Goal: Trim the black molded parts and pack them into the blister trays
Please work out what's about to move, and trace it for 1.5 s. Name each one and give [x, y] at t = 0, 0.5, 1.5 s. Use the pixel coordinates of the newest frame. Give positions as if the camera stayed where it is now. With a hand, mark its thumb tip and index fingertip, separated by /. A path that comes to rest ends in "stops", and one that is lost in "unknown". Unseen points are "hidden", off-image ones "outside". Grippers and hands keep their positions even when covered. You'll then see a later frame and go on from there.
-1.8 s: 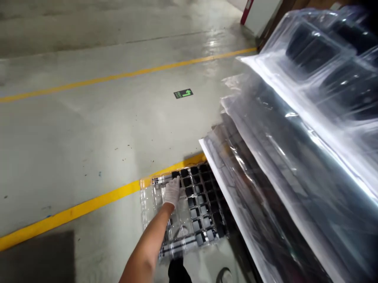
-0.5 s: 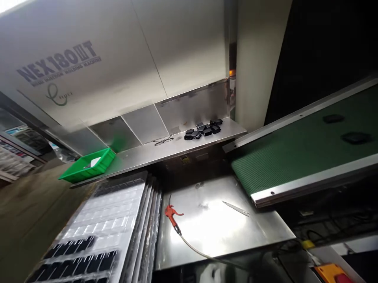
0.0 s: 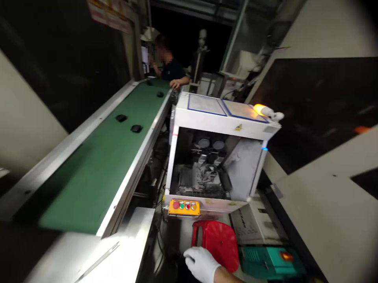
right hand: [188, 258]/[182, 258] [221, 159]/[233, 158] [218, 151]/[219, 150]

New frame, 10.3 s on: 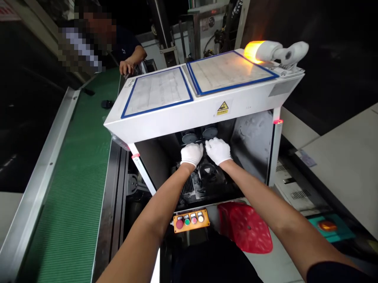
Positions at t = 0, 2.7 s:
left hand: [202, 144]/[197, 149] outside

